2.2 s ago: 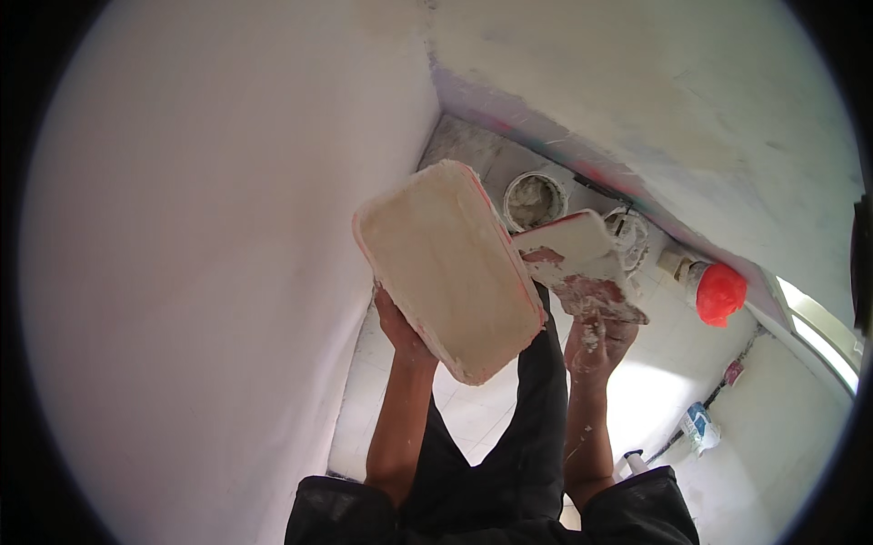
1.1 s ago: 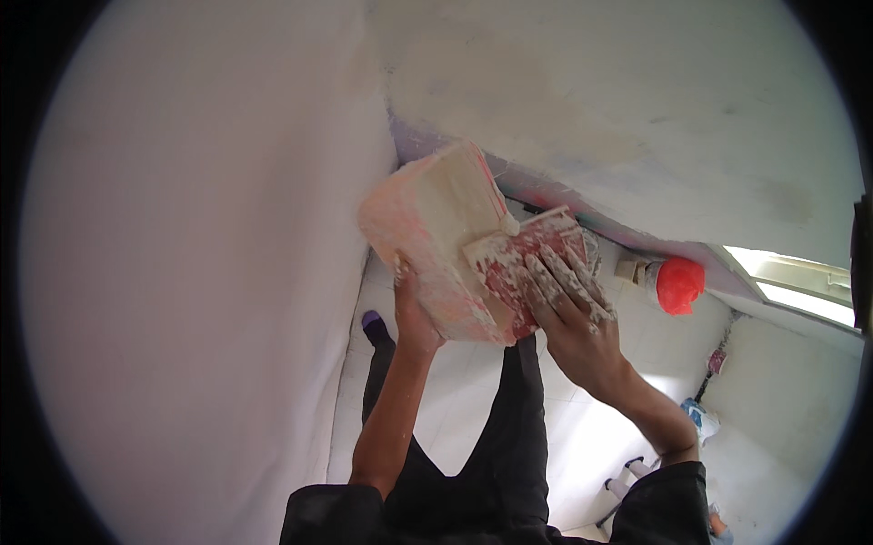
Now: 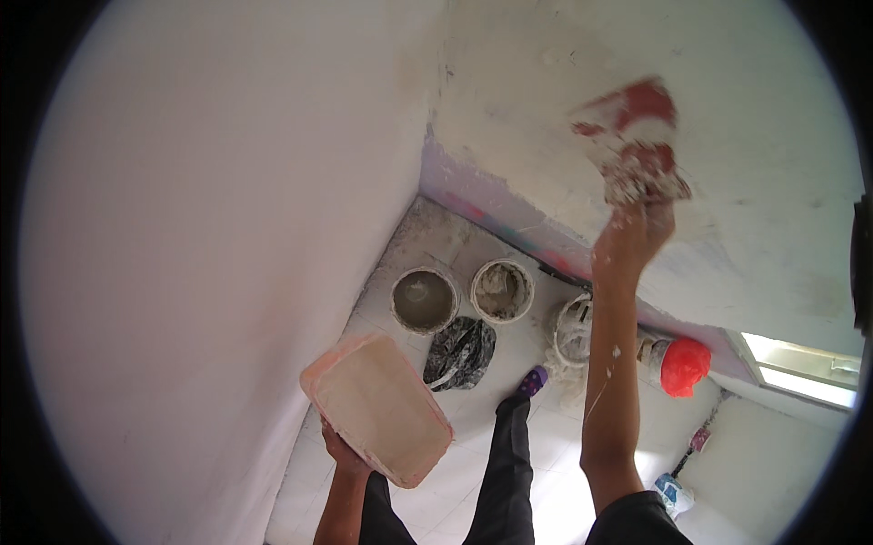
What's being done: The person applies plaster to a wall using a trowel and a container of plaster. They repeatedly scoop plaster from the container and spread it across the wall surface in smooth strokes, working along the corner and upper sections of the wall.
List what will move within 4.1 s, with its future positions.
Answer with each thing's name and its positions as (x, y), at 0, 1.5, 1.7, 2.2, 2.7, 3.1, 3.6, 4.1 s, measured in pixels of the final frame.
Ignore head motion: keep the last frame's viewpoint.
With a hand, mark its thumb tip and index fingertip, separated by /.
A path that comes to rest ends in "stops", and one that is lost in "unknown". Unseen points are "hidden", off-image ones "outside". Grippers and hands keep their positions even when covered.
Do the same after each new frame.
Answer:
pink plaster container: (377, 407) (389, 437) (394, 437) (395, 437) (390, 438) (405, 445) (394, 442) (391, 442)
red plastering trowel: (632, 139) (552, 60) (646, 129) (601, 46) (528, 31) (702, 197) (600, 103) (510, 70)
left hand: (322, 420)/(338, 386) (339, 438)/(360, 412) (345, 440)/(364, 414) (343, 437)/(370, 410) (339, 438)/(365, 412) (355, 439)/(379, 418) (344, 441)/(369, 417) (341, 442)/(365, 418)
right hand: (628, 183)/(632, 172) (570, 105)/(567, 98) (652, 172)/(653, 163) (620, 98)/(616, 91) (544, 70)/(543, 64) (700, 220)/(693, 203) (602, 137)/(606, 130) (524, 104)/(527, 114)

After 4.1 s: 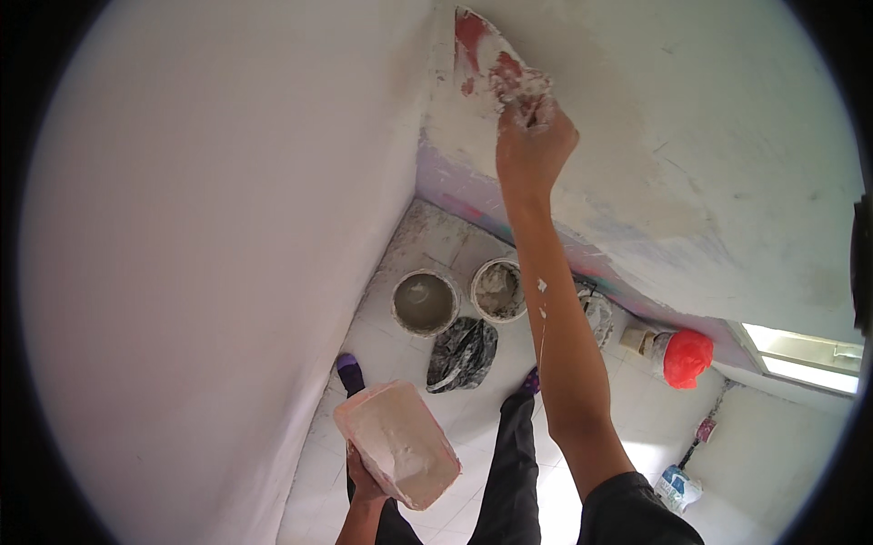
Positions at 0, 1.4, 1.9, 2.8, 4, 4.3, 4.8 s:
pink plaster container: (397, 443) (393, 437) (390, 440) (389, 437) (396, 440) (392, 444) (417, 441)
red plastering trowel: (498, 68) (599, 96) (536, 112) (483, 116) (546, 191) (490, 124) (579, 248)
left hand: (348, 445)/(371, 419) (343, 440)/(366, 414) (340, 442)/(362, 416) (341, 440)/(363, 415) (347, 439)/(367, 417) (341, 446)/(360, 424) (372, 442)/(385, 420)
right hand: (513, 102)/(516, 112) (606, 132)/(608, 122) (551, 156)/(554, 144) (497, 157)/(495, 150) (547, 235)/(557, 217) (499, 160)/(501, 145) (579, 271)/(583, 257)

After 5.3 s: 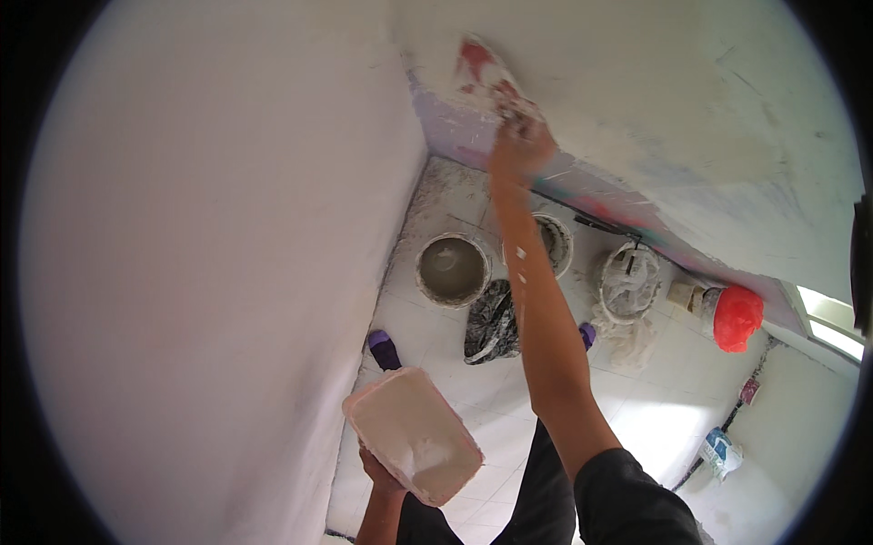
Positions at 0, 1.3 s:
pink plaster container: (413, 435) outside
red plastering trowel: (491, 82) outside

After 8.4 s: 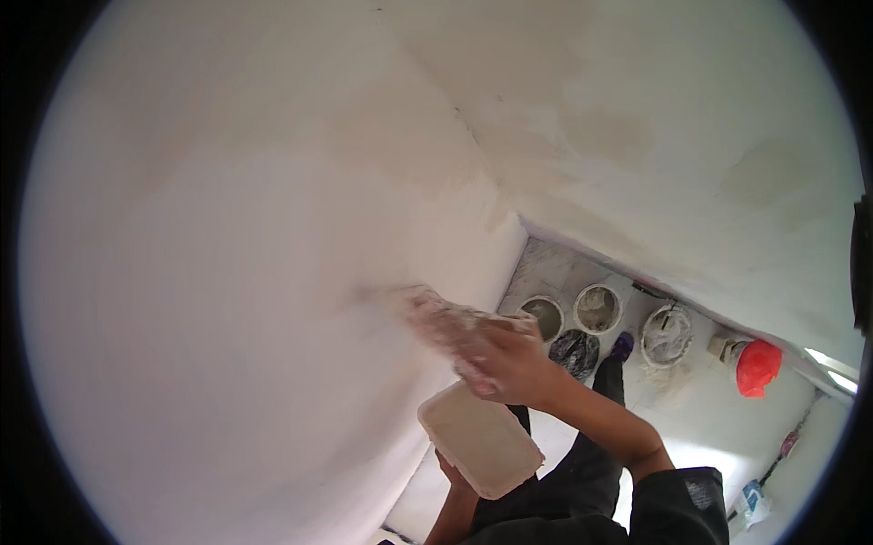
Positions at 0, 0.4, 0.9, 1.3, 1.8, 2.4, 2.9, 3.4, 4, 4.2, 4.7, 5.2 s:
pink plaster container: hidden hidden (477, 447) (498, 429) (458, 412) (506, 429) (497, 446) (488, 451) (489, 435) (492, 441) (513, 437) (470, 474)
red plastering trowel: (443, 324) (493, 170) (521, 411) (638, 462) (632, 405) hidden outside (604, 141) hidden hidden (678, 521) (731, 501)
right hand: (460, 322)/(449, 280) (503, 206)/(496, 147) (513, 419)/(480, 391) (638, 487)/(638, 462) (660, 429)/(639, 388) unknown

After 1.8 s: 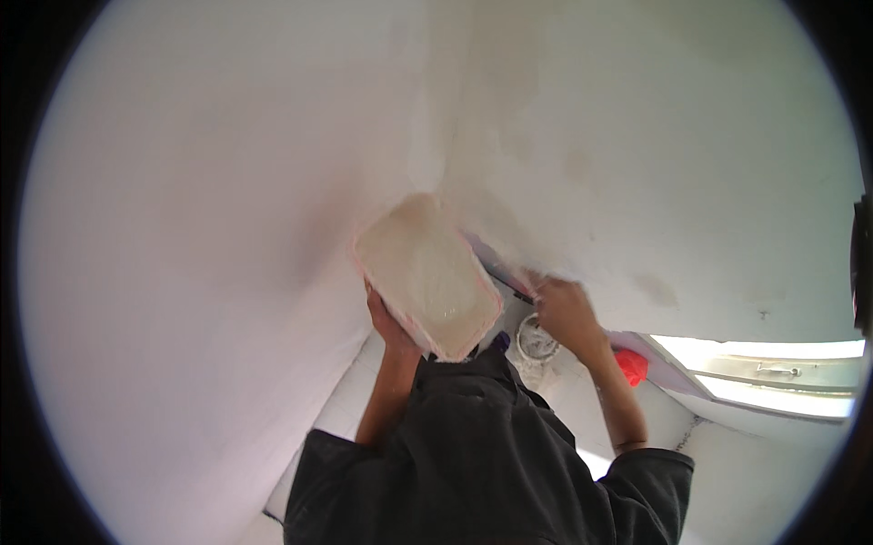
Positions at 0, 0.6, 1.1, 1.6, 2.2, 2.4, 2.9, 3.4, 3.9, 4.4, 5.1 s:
pink plaster container: (427, 277) (438, 321) (427, 343) (416, 355) (417, 342) (429, 328) (471, 267) (467, 253) (466, 286) (460, 316) (449, 323)
red plastering trowel: (525, 277) (570, 63) (555, 113) (524, 156) (560, 95) (580, 148) (565, 300) (591, 299) (582, 208) (565, 125) (551, 130)
left hand: (371, 285)/(384, 254) (393, 316)/(415, 298) (386, 337)/(402, 323) (376, 347)/(395, 333) (379, 332)/(401, 321) (390, 311)/(416, 296) (415, 266)/(435, 239) (408, 270)/(422, 234) (411, 305)/(428, 270) (420, 321)/(441, 306) (410, 321)/(436, 307)
right hand: (542, 296)/(529, 264) (558, 82)/(559, 51) (539, 133)/(536, 107) (506, 177)/(504, 158) (567, 119)/(568, 80) (581, 176)/(583, 145) (563, 314)/(558, 283) (606, 333)/(613, 304) (589, 221)/(587, 201) (589, 139)/(581, 138) (577, 136)/(576, 128)

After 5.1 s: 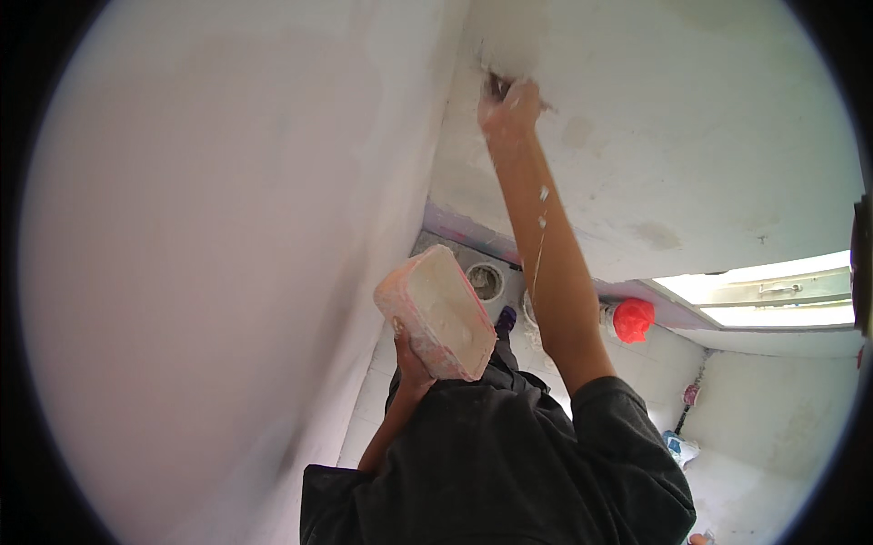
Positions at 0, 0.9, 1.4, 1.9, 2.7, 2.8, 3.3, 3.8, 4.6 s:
pink plaster container: (436, 313) (434, 320) (425, 324) (428, 318) (406, 343) (410, 341) (413, 337) (406, 319) (472, 235)
red plastering trowel: (502, 84) outside (481, 83) (758, 106) (488, 91) (525, 85) (459, 92) (445, 126) (567, 221)
left hand: (394, 322)/(419, 299) (390, 331)/(415, 310) (383, 330)/(408, 309) (384, 324)/(412, 301) (362, 350)/(378, 327) (366, 348)/(383, 326) (368, 340)/(385, 319) (366, 325)/(379, 301) (423, 233)/(454, 201)
right hand: (532, 86)/(529, 77) (586, 9)/(575, 0) (501, 68)/(491, 59) (696, 86)/(695, 66) (495, 128)/(495, 89) (523, 118)/(522, 75) (461, 125)/(463, 93) (424, 158)/(425, 122) (580, 232)/(590, 186)

